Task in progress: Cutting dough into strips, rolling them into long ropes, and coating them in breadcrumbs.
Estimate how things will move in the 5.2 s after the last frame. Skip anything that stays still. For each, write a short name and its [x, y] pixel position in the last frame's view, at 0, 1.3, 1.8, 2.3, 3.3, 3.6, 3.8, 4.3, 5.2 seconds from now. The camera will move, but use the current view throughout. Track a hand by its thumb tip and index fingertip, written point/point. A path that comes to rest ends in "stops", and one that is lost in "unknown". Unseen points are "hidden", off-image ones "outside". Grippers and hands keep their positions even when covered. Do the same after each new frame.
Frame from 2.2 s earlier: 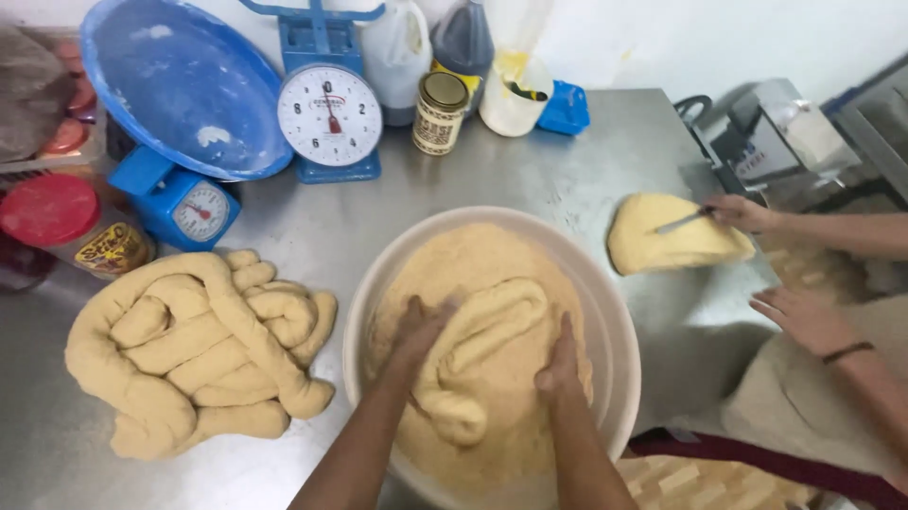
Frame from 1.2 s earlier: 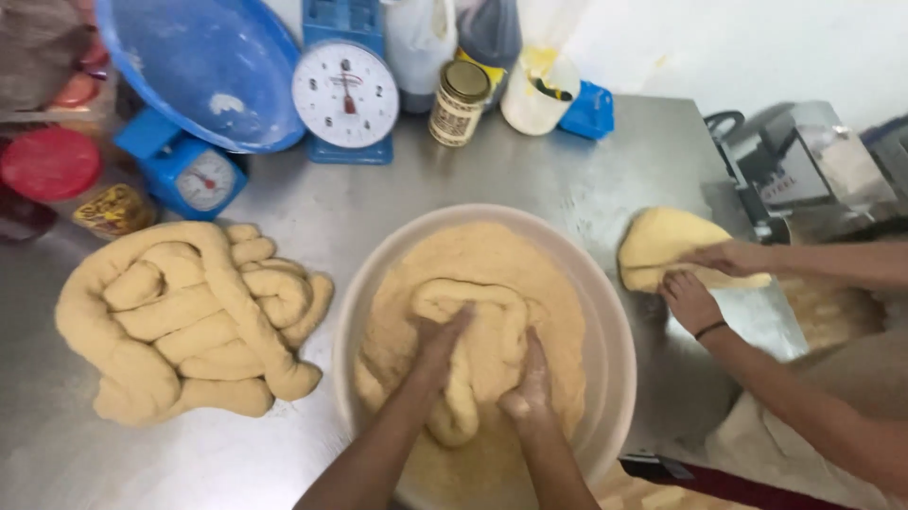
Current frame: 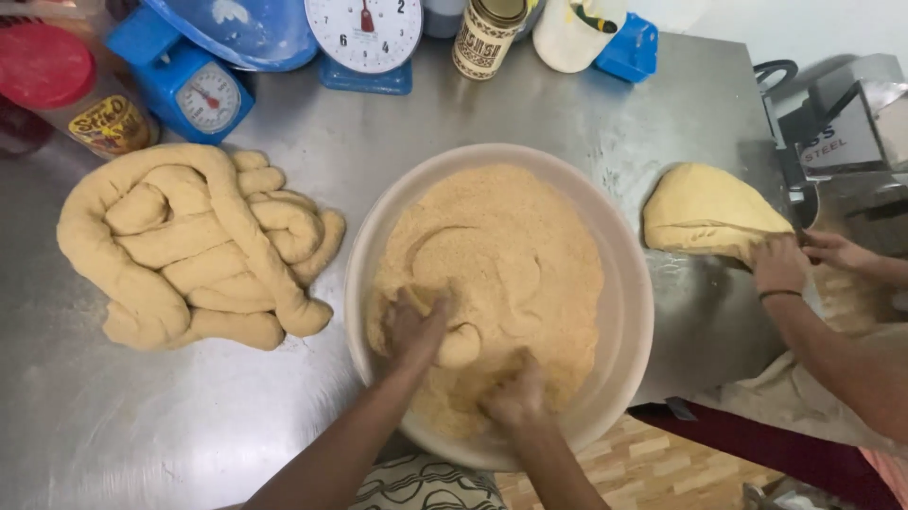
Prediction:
long dough rope: [465, 300] [489, 302] [504, 271] [491, 296] [622, 261] [681, 218] [610, 255] [513, 235] [211, 225]
left hand: [445, 294]/[395, 291] [463, 278]/[427, 274] [530, 234]/[525, 237] [487, 276]/[466, 292] [725, 239]/[700, 222] [892, 219]/[853, 210] [774, 242]/[758, 230] [540, 360]/[537, 300] [273, 380]/[235, 348]
right hand: [520, 347]/[490, 354] [590, 301]/[588, 295] [552, 250]/[550, 251] [541, 276]/[521, 276] [621, 269]/[614, 247] [512, 286]/[511, 272] [539, 299]/[526, 282] [471, 181]/[451, 163] [384, 239]/[379, 220]

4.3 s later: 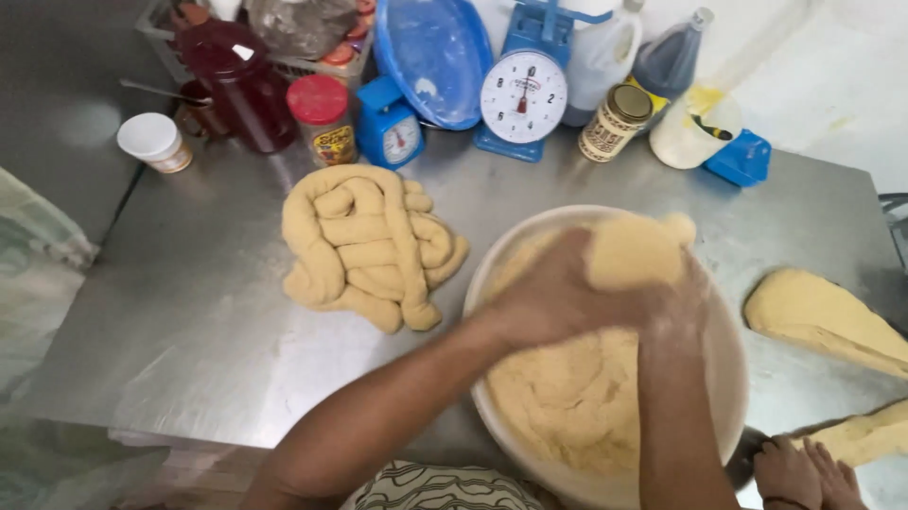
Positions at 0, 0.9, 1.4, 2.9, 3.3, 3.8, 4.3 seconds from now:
long dough rope: [636, 258] [381, 219] stops
left hand: [673, 307]/[670, 277] [395, 348]/[373, 315] [567, 301]/[592, 320] [536, 361]/[541, 324] stops
right hand: [601, 217]/[584, 204] [514, 254]/[511, 240] [699, 263]/[698, 246] [568, 404]/[600, 386] stops

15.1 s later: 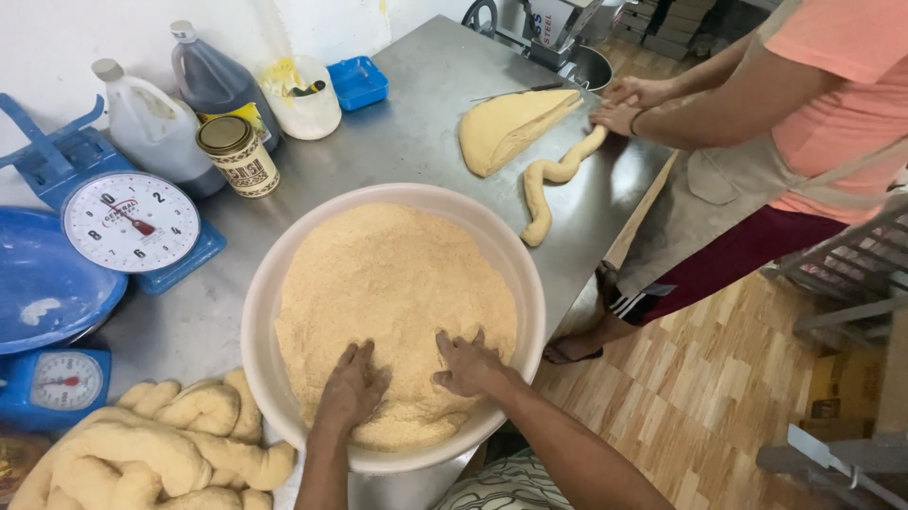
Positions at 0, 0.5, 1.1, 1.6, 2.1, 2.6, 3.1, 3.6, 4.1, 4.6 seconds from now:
left hand: [388, 372]/[368, 342] [389, 370]/[369, 342] [388, 370]/[369, 343] [389, 372]/[369, 343] [388, 373]/[368, 343] [390, 371]/[369, 342] [390, 370]/[369, 342] [388, 366]/[369, 341] [334, 344]/[299, 340] [307, 287]/[285, 310]
right hand: [434, 377]/[439, 331] [433, 378]/[439, 332] [433, 377]/[439, 331] [434, 377]/[438, 332] [433, 378]/[438, 330] [432, 376]/[439, 330] [433, 376]/[440, 331] [433, 372]/[440, 325] [464, 314]/[477, 295] [436, 222]/[453, 235]

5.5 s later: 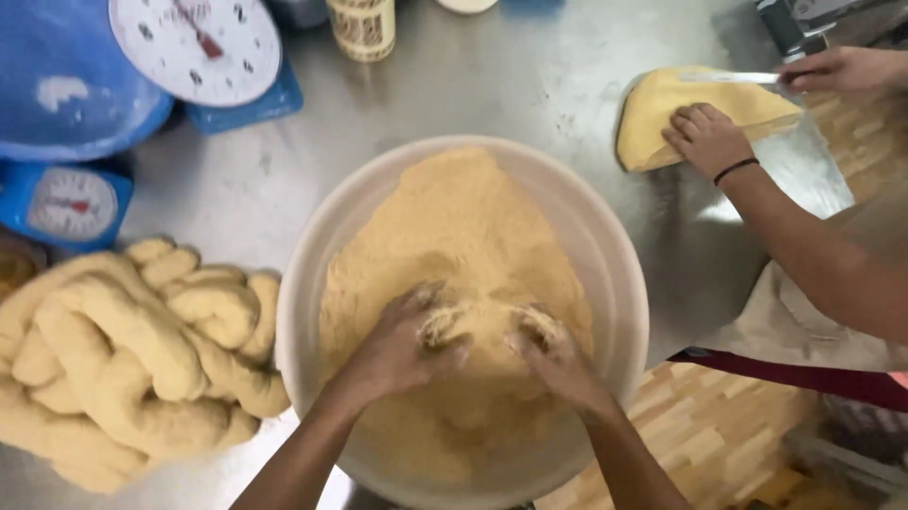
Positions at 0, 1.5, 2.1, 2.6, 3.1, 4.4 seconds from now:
long dough rope: [480, 326] [465, 405] [449, 382] [415, 419] [473, 428] [474, 407]
left hand: [466, 361]/[458, 310] [464, 295]/[437, 290] [468, 280]/[452, 271] [413, 323]/[398, 319] [521, 252]/[478, 236] [536, 323]/[525, 239]
right hand: [503, 335]/[513, 301] [558, 358]/[553, 297] [487, 259]/[474, 260] [518, 327]/[537, 318] [501, 308]/[509, 249] [524, 318]/[548, 280]

